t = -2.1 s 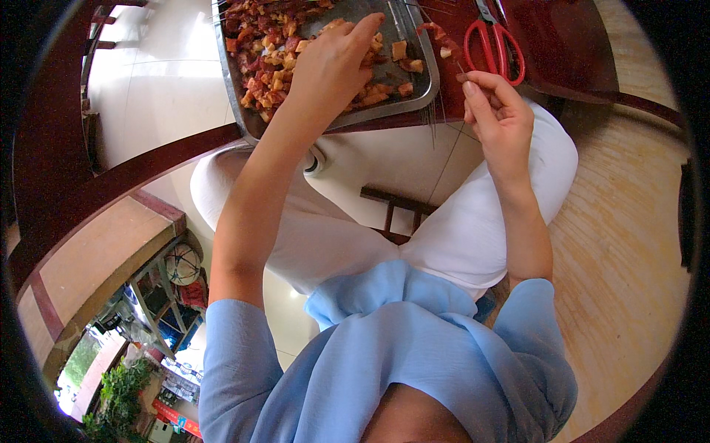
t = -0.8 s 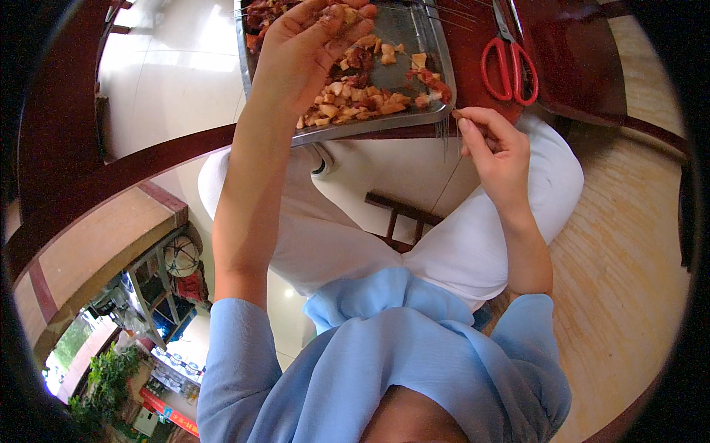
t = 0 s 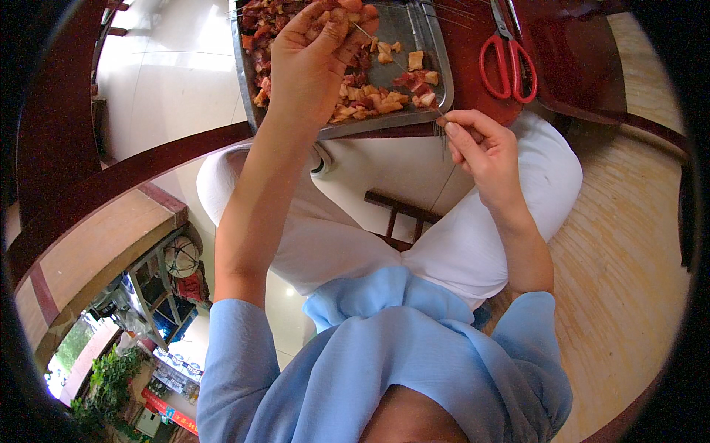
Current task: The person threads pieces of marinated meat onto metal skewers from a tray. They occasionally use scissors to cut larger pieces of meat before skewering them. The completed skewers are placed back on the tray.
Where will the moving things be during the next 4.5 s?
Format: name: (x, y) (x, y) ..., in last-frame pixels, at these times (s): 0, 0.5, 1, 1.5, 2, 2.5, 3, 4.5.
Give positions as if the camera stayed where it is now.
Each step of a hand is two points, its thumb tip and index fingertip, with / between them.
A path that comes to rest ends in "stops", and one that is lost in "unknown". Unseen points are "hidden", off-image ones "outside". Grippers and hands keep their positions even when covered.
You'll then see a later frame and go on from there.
metal skewer threaded with meat: (416, 84) (415, 77) (414, 79) (415, 81) (413, 75) (404, 76) (405, 75) (443, 48)
red and yellow meat piece: (347, 11) (353, 16) (358, 14) (400, 60) (403, 61) hidden hidden hidden
left hand: (332, 11)/outside (320, 3)/outside (327, 8)/outside (390, 42)/(401, 31) (412, 64)/(408, 41) (378, 39)/(377, 22) (393, 57)/(395, 42) (357, 65)/(371, 20)
right hand: (448, 126)/(440, 121) (450, 120)/(443, 113) (449, 121)/(442, 114) (447, 119)/(439, 114) (442, 109)/(435, 108) (429, 108)/(419, 107) (433, 106)/(423, 105) (467, 98)/(464, 86)

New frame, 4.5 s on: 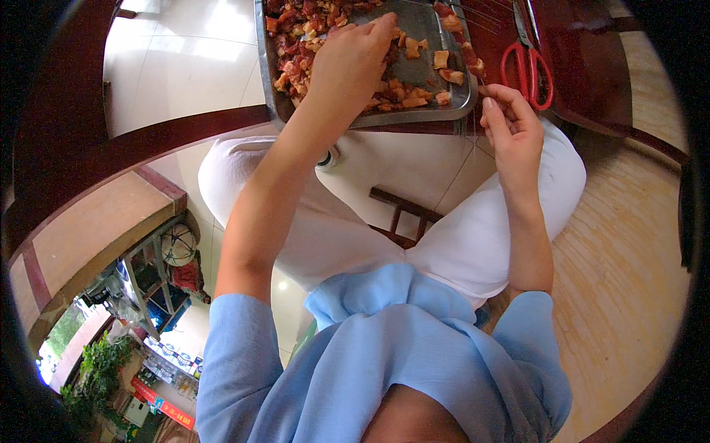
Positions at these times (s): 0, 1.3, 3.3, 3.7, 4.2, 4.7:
metal skewer threaded with meat: (466, 50) (462, 60) (435, 73) (435, 74) (437, 71) (438, 55)
reddish meat piece: hidden (357, 10) (340, 10) (366, 15) (410, 40) (409, 13)
left hand: (379, 59)/(399, 15) (363, 33)/outside outside outside (408, 36)/(394, 2) (380, 28)/outside
right hand: (486, 101)/(484, 89) (483, 110)/(479, 101) (473, 121)/(468, 113) (474, 122)/(470, 115) (470, 121)/(463, 113) (472, 101)/(460, 94)

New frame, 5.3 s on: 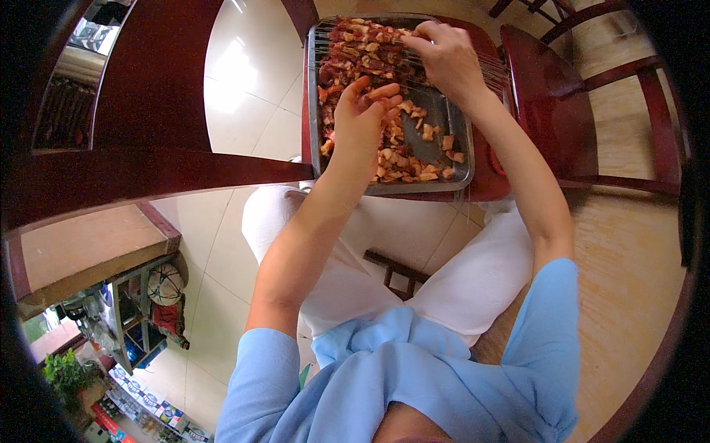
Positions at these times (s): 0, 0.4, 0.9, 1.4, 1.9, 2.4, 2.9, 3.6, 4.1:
thin metal skewer: hidden hidden (446, 208) (433, 188) (416, 163) (423, 170) (431, 176) (449, 183) (463, 192)
bunch of meat skewers: (372, 53) (372, 53) (372, 53) (372, 53) (372, 53) (387, 57) (400, 43) (429, 68) (414, 58)
left hand: (381, 101)/(366, 80) (364, 86)/(359, 73) (362, 87)/(363, 74) (395, 97)/(421, 104) (413, 111)/(428, 93) (397, 99)/(406, 95) (419, 115)/(447, 113) (489, 172)/(514, 171) (500, 187)/(524, 193)
right hand: (422, 45)/(409, 34) (498, 172)/(494, 175) (454, 213)/(451, 211) (373, 321)/(370, 313) (430, 185)/(423, 172) (447, 91)/(445, 39) (467, 77)/(474, 76) (512, 100)/(521, 97) (495, 95)/(503, 99)

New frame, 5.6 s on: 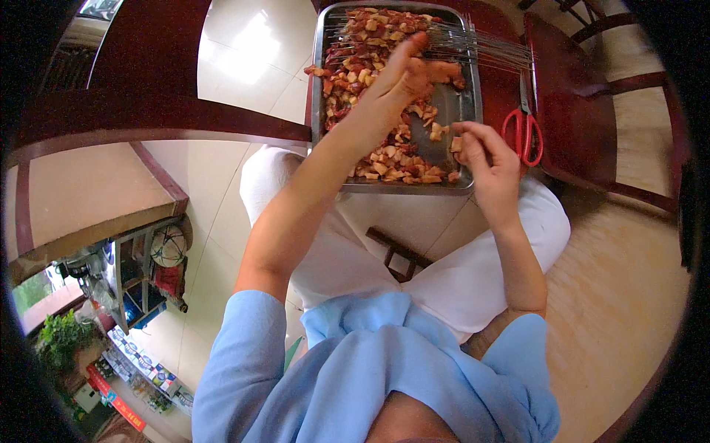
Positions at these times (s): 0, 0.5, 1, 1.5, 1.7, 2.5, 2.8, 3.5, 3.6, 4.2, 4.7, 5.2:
thin metal skewer: (442, 130) (480, 109) (473, 115) hidden hidden hidden (438, 130) (428, 127) (427, 125) (431, 131) stops
small dark red meat strip: (316, 72) (330, 65) hidden hidden hidden hidden hidden hidden hidden hidden hidden hidden
small fatty meat piece: hidden hidden hidden hidden hidden hidden (387, 67) (393, 69) (396, 71) (390, 74) (397, 75) (403, 76)
left hand: (417, 65)/(428, 45) (322, 92)/(322, 53) (362, 112)/(368, 70) (410, 123)/(417, 72) (419, 128)/(427, 79) (392, 70)/(393, 55) (382, 63)/(387, 47) (385, 72)/(389, 53) (386, 72)/(390, 55) (378, 63)/(381, 46) (382, 66)/(387, 52) (388, 72)/(394, 58)
right hand: (463, 141)/(458, 130) (491, 131)/(483, 123) (487, 130)/(486, 124) (483, 129)/(481, 122) (493, 113)/(494, 108) (463, 154)/(460, 128) (462, 174)/(459, 153) stops

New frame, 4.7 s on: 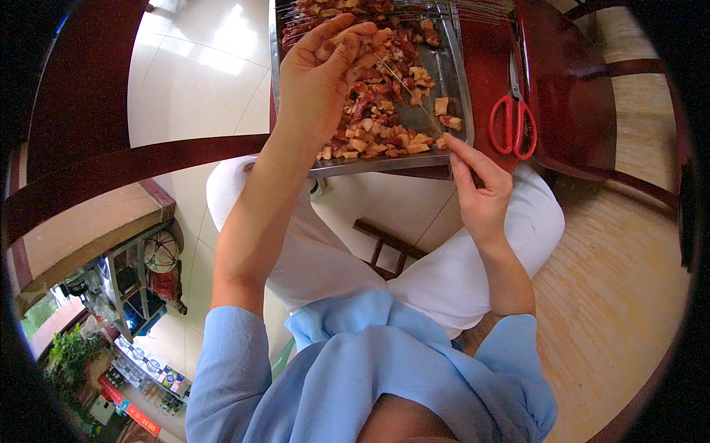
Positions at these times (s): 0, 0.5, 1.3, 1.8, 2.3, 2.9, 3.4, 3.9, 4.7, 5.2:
red-handled scissors: (514, 109) (514, 109) (514, 109) (514, 109) (514, 109) (520, 108) (477, 132) (472, 132) (472, 130) (473, 136)
thin metal skewer: (422, 107) (423, 111) (452, 97) (448, 109) (458, 102) (473, 169) stops
large pale fatty meat piece: hidden hidden hidden (392, 48) (376, 45) (399, 51) (430, 75) (434, 81) (427, 78) (425, 84)
left hand: (347, 35)/(354, 19) (355, 41)/(363, 25) (395, 87)/(394, 45) (370, 57)/(375, 20) (352, 42)/(359, 26) (374, 50)/(377, 29) (405, 74)/(414, 52) (410, 83)/(417, 60) (411, 81)/(410, 57) (412, 87)/(410, 56)
right hand: (453, 157)/(449, 137) (452, 157)/(447, 138) (469, 141)/(463, 121) (470, 149)/(465, 128) (468, 142)/(468, 118) (517, 128)/(531, 104) (453, 149)/(477, 107) (448, 152)/(474, 106) (448, 147)/(473, 112) (451, 151)/(473, 118)

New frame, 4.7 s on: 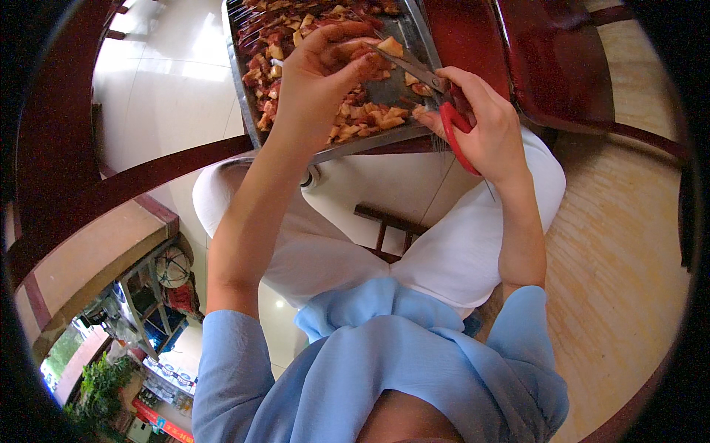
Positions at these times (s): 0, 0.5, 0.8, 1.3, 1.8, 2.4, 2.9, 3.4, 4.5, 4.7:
red-handled scissors: (444, 95) (446, 101) (445, 102) (457, 84) (482, 74) (474, 87) stops
thin metal skewer: (459, 137) (459, 137) (459, 137) (459, 137) (459, 137) (434, 115) (400, 95) (401, 89) (393, 87) (394, 87)
large pale fatty meat piece: (385, 49) (384, 55) (377, 48) (334, 35) (308, 42) (292, 30) (295, 27) (300, 27) (302, 33) (307, 33)
left hand: (368, 56)/(363, 31) (370, 61)/(362, 30) (342, 47)/(344, 24) (311, 37)/(318, 12) (283, 38)/(288, 21) (278, 35)/(281, 18) (274, 29)/(277, 13) (283, 25)/(285, 8) (270, 19)/(275, 1) (275, 19)/(280, 1)
right hand: (423, 117)/(444, 75) (427, 121)/(446, 82) (428, 121)/(445, 88) (444, 105)/(464, 58) (478, 86)/(493, 66) (440, 118)/(449, 92) (437, 130)/(425, 103) (440, 128)/(427, 101) (429, 122)/(419, 102) (429, 122)/(419, 102)

